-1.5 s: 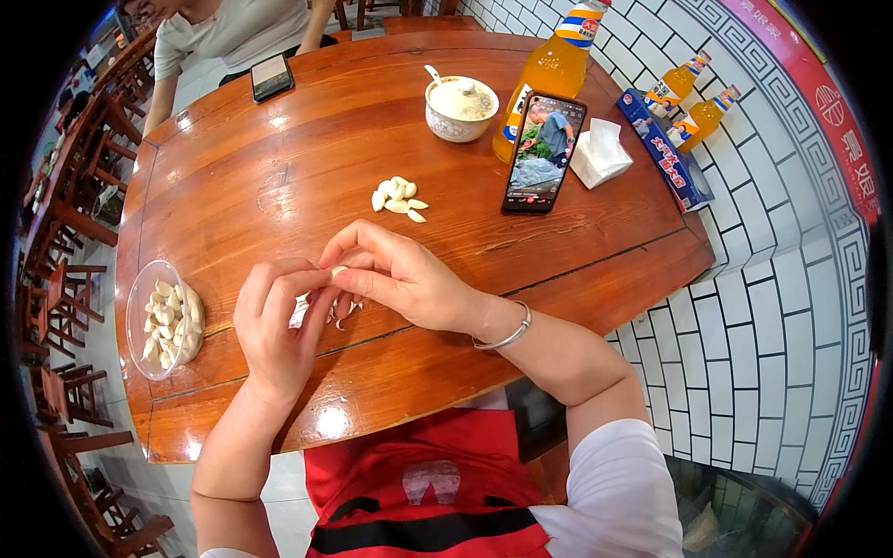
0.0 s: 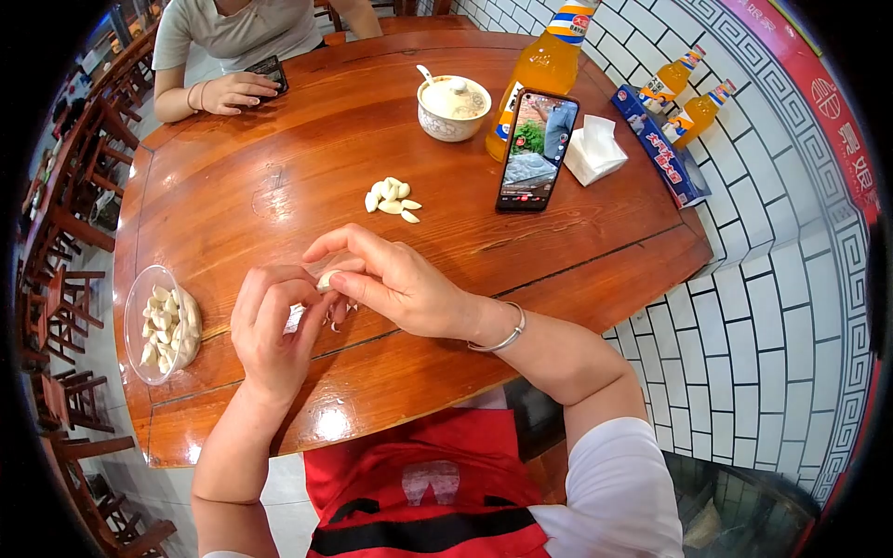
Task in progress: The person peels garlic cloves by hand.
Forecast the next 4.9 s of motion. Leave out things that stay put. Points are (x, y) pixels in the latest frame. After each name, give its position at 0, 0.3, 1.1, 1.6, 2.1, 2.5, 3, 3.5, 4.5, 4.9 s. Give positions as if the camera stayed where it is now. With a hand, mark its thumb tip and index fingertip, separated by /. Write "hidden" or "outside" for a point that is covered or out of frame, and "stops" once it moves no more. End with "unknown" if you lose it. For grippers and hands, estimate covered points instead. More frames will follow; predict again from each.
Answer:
left hand: (325, 291)/(309, 288) (323, 291)/(315, 281) (319, 289)/(313, 276) stops

